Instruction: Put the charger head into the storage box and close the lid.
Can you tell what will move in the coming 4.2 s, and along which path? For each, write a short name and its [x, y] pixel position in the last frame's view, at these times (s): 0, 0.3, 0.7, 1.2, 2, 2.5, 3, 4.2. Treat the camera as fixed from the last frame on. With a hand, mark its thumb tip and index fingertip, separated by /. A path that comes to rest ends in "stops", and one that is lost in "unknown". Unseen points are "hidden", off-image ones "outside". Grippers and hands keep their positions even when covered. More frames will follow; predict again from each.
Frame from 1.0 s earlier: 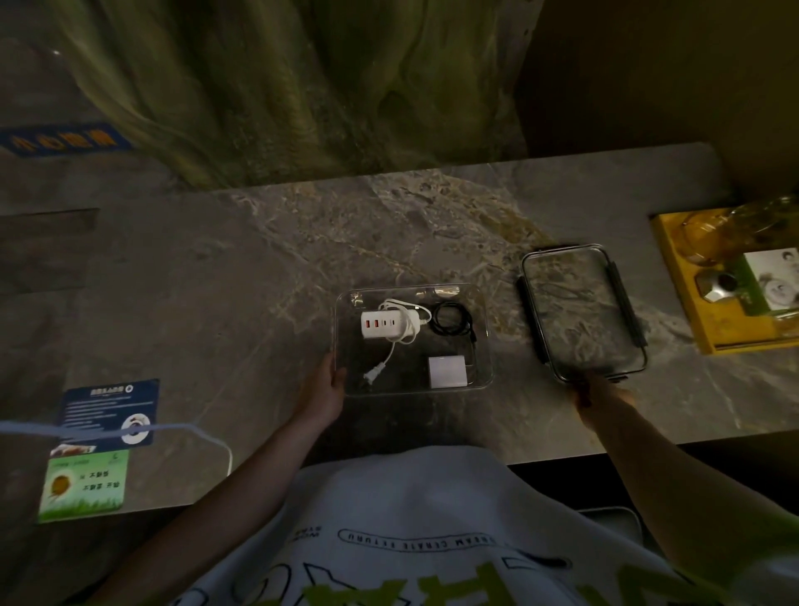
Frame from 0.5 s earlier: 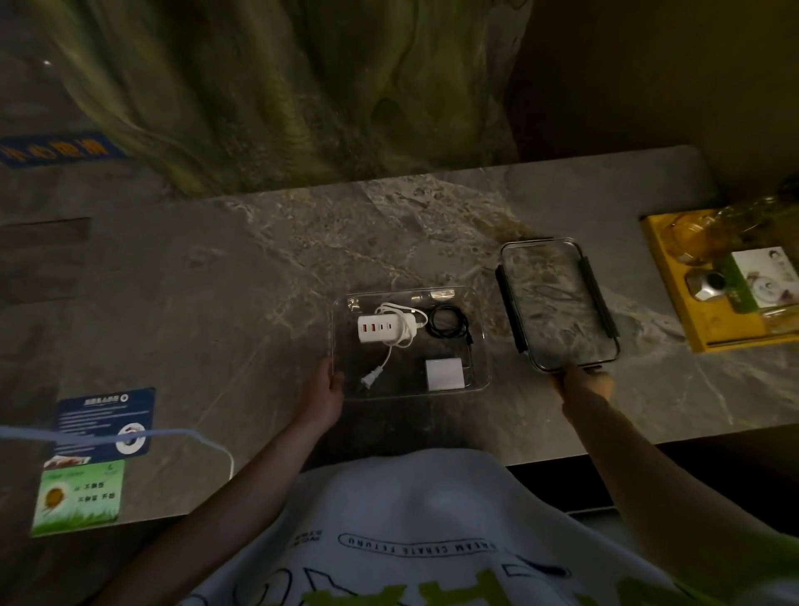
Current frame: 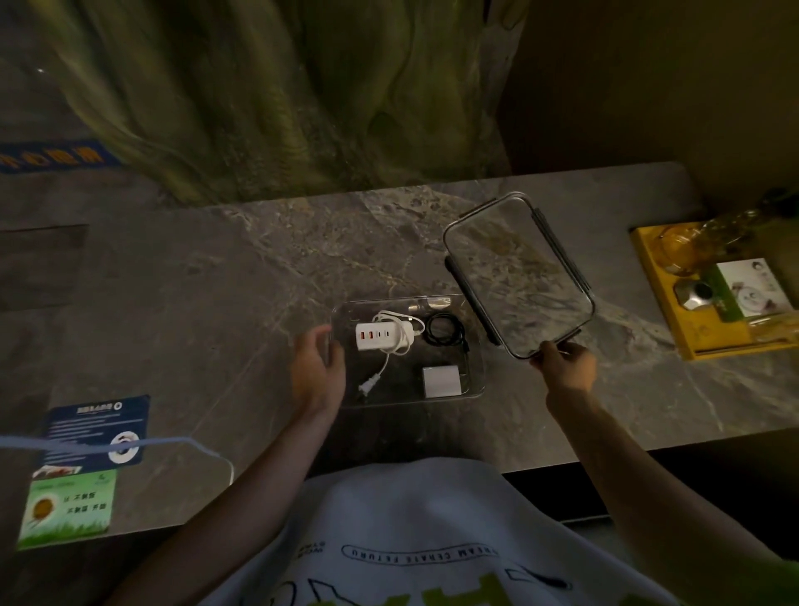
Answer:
clear lid with black latches: [518, 275] [461, 256] [429, 255] [412, 271] [412, 288] [405, 303] [406, 334] [407, 343]
left hand: [337, 340]/[333, 325] [374, 265]/[364, 257] [327, 251]/[330, 262] [290, 251]/[313, 266] [311, 265]/[329, 255] [322, 296]/[318, 275] [342, 333]/[333, 307] [354, 337]/[344, 313]
right hand: [543, 345]/[540, 348] [516, 323]/[513, 316] [500, 309]/[507, 295] [500, 304]/[509, 291] [498, 299]/[512, 263] [508, 316]/[497, 284] [487, 337]/[481, 322] [486, 351]/[481, 338]

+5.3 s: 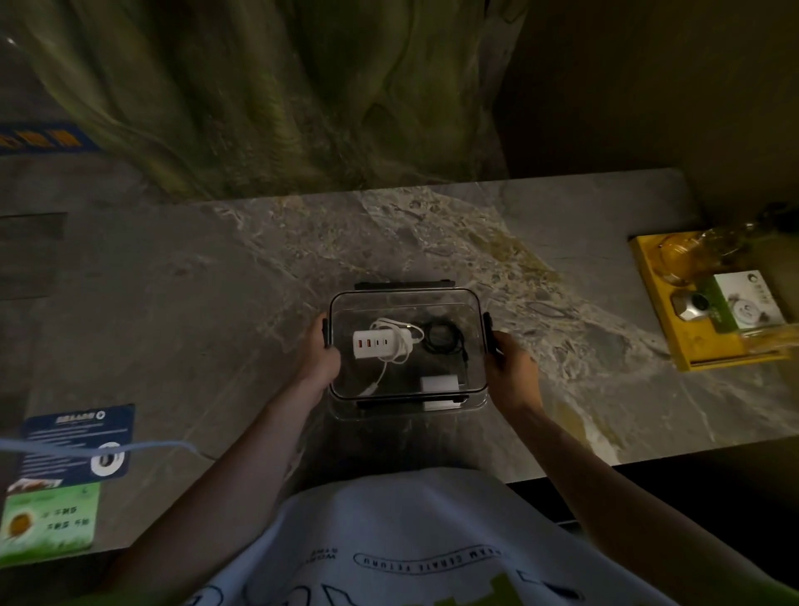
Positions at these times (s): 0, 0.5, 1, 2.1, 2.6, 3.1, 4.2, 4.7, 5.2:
clear lid with black latches: [406, 344] [407, 354] [405, 359] stops
left hand: [347, 341]/[342, 318] [349, 349]/[341, 327] [346, 357]/[338, 340] [380, 388]/[328, 337] [382, 391]/[329, 329] [384, 389]/[363, 311] [381, 389]/[378, 293] [383, 388]/[375, 296] [383, 386]/[374, 315]
right hand: [490, 349]/[484, 336] [492, 363]/[485, 345] [497, 370]/[486, 350] [449, 392]/[481, 332] [450, 399]/[480, 337] [444, 425]/[484, 335] [445, 417]/[483, 347] [445, 418]/[482, 348] [452, 418]/[478, 336]

